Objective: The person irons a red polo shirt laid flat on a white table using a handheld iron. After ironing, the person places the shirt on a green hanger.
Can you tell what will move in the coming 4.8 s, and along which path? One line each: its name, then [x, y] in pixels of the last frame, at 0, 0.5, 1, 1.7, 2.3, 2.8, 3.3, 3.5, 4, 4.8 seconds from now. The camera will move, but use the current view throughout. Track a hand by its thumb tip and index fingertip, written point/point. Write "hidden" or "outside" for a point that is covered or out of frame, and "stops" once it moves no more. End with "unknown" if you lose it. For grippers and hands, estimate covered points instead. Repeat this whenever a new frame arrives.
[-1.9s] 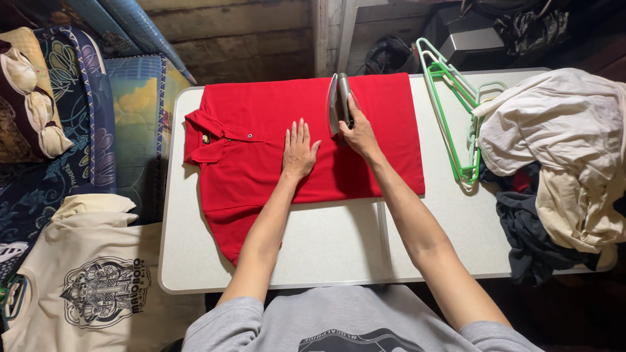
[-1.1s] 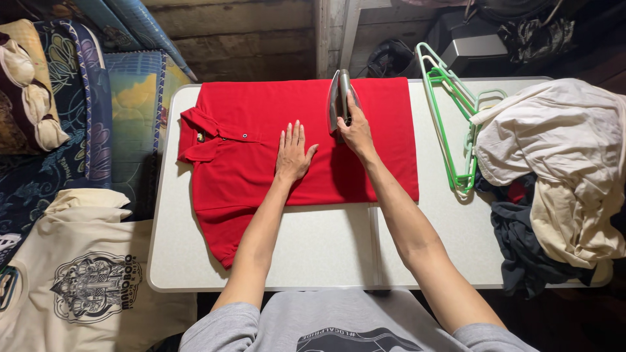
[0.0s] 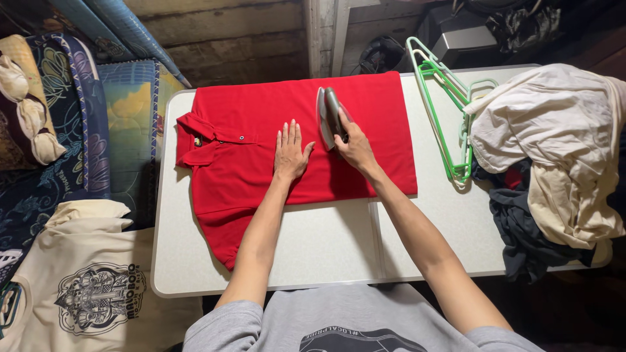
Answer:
silver iron with dark handle: [330, 117] [362, 102] [369, 102] [382, 95] [346, 125] [344, 123] [382, 120] [383, 120] [388, 118] [392, 115]
left hand: [313, 144]/[296, 124] [312, 144]/[295, 125] [337, 145]/[323, 125] [339, 148]/[321, 126] [332, 145]/[320, 126] [335, 149]/[331, 133] [335, 150]/[331, 133] [336, 150]/[332, 133] [335, 151]/[332, 134] [358, 153]/[345, 132]
right hand: [336, 137]/[342, 107] [364, 117]/[377, 88] [372, 119]/[387, 91] [382, 109]/[398, 82] [355, 145]/[361, 118] [352, 128]/[363, 119] [388, 127]/[393, 106] [388, 126]/[394, 107] [391, 123]/[398, 102] [400, 124]/[403, 100]

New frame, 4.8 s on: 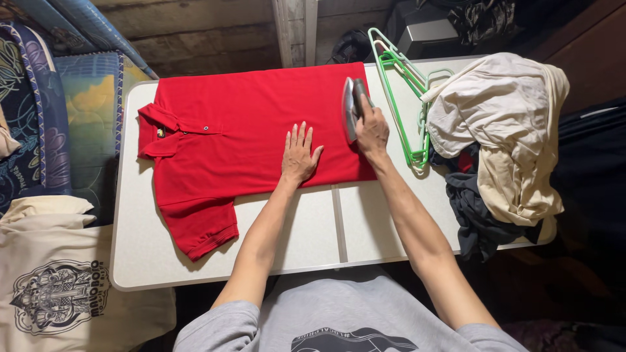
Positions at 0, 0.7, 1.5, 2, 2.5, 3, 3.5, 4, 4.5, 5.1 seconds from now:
silver iron with dark handle: [355, 110] [345, 115] [343, 135] [339, 150] [330, 154] [323, 147] [323, 152] [310, 155] [302, 150] [300, 138]
left hand: [322, 148]/[309, 127] [316, 147]/[305, 127] [298, 159]/[284, 142] [296, 161]/[283, 144] [294, 161]/[280, 144] [294, 162]/[278, 145] [276, 159]/[258, 140] [266, 161]/[246, 142] [242, 164]/[222, 148] [244, 169]/[227, 151]
right hand: [363, 118]/[365, 94] [352, 123]/[357, 99] [359, 140]/[356, 118] [357, 150]/[346, 130] [350, 152]/[340, 136] [340, 145]/[334, 132] [332, 150]/[330, 134] [322, 152]/[320, 138] [312, 148]/[314, 137] [306, 138]/[314, 130]

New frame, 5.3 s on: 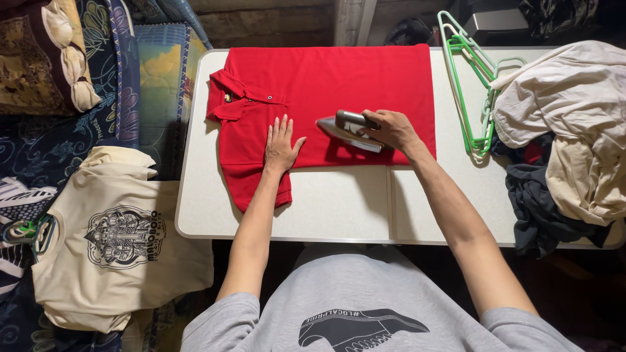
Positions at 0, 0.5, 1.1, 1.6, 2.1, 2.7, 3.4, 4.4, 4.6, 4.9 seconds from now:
silver iron with dark handle: [351, 131] [355, 107] [340, 112] [324, 137] [321, 120] [320, 117] [307, 131] [308, 119] [302, 132] [299, 122]
left hand: [305, 139]/[290, 119] [305, 140]/[290, 120] [303, 139]/[289, 120] [300, 138]/[282, 120] [301, 139]/[282, 120] [288, 136]/[269, 119] [273, 137]/[257, 120] [278, 139]/[248, 117] stops
right hand: [363, 131]/[364, 116] [366, 106]/[378, 106] [357, 112]/[363, 109] [343, 132]/[345, 125] [339, 120]/[343, 115] [335, 117]/[340, 114] [327, 128]/[329, 123] [326, 119]/[329, 116] [319, 127]/[320, 120] [309, 123]/[310, 107]

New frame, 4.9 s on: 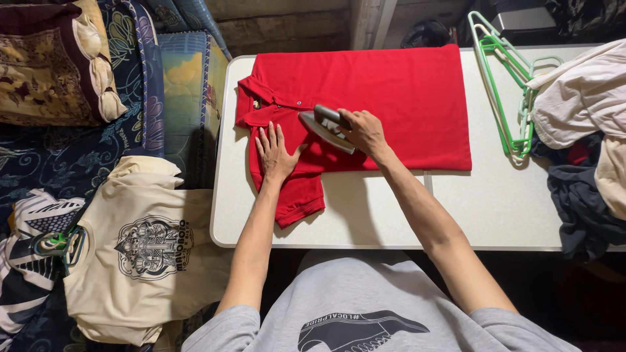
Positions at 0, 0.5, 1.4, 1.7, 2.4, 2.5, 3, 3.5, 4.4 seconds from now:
silver iron with dark handle: [330, 128] [323, 136] [322, 128] [320, 141] [314, 130] [311, 137] [302, 143] [293, 146] [292, 138]
left hand: [305, 146]/[275, 124] [306, 149]/[275, 125] [292, 144]/[271, 128] [286, 144]/[272, 128] [278, 143]/[269, 123] [277, 144]/[267, 123] [271, 148]/[253, 117] [272, 160]/[248, 115] [273, 169]/[248, 117]
right hand: [340, 129]/[341, 112] [335, 132]/[332, 118] [334, 129]/[335, 115] [336, 138]/[331, 124] [329, 129]/[328, 115] [326, 134]/[324, 122] [318, 141]/[312, 125] [308, 142]/[303, 130] [304, 138]/[303, 123]

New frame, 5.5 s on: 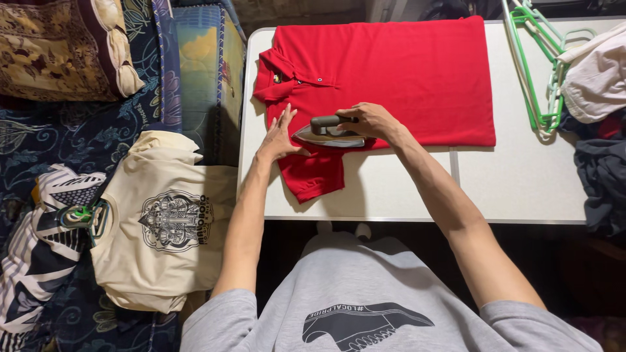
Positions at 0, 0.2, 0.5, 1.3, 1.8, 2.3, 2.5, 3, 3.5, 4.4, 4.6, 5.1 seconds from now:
silver iron with dark handle: [331, 132] [345, 133] [353, 136] [389, 136] [398, 131] [411, 121] [418, 119] [476, 118] [524, 130] [472, 92] [475, 92] [480, 92]
left hand: [308, 157]/[286, 103] [309, 158]/[286, 103] [333, 140]/[318, 101] [347, 150]/[322, 107] [376, 150]/[352, 108] [377, 148]/[358, 111] [377, 146]/[360, 111] [378, 144]/[360, 111] [408, 128]/[383, 108] [415, 110]/[404, 89] stops
right hand: [339, 130]/[338, 115] [356, 131]/[355, 117] [360, 133]/[358, 116] [401, 134]/[402, 120] [407, 129]/[412, 116] [421, 120]/[432, 110] [426, 118]/[440, 107] [485, 118]/[503, 111] [533, 124]/[552, 117] [480, 90]/[494, 76] [481, 91]/[500, 70] [491, 94]/[504, 71]

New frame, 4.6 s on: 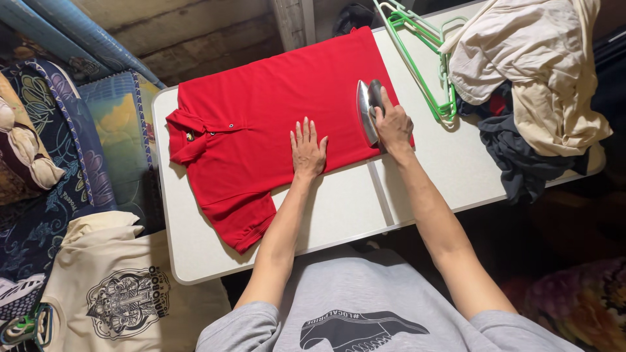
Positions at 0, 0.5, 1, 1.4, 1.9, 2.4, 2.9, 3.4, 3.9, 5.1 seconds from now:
silver iron with dark handle: [371, 110] [375, 110] [351, 115] [348, 115] [334, 125] [330, 122] [326, 121] [323, 124] [320, 131] [314, 130]
right hand: [375, 109]/[385, 86] [385, 109]/[388, 87] [359, 115]/[365, 94] [354, 114]/[361, 92] [345, 124]/[339, 103] [340, 122]/[336, 102] [336, 121]/[331, 101] [332, 124]/[327, 103] [334, 134]/[321, 112] [324, 133]/[322, 112]

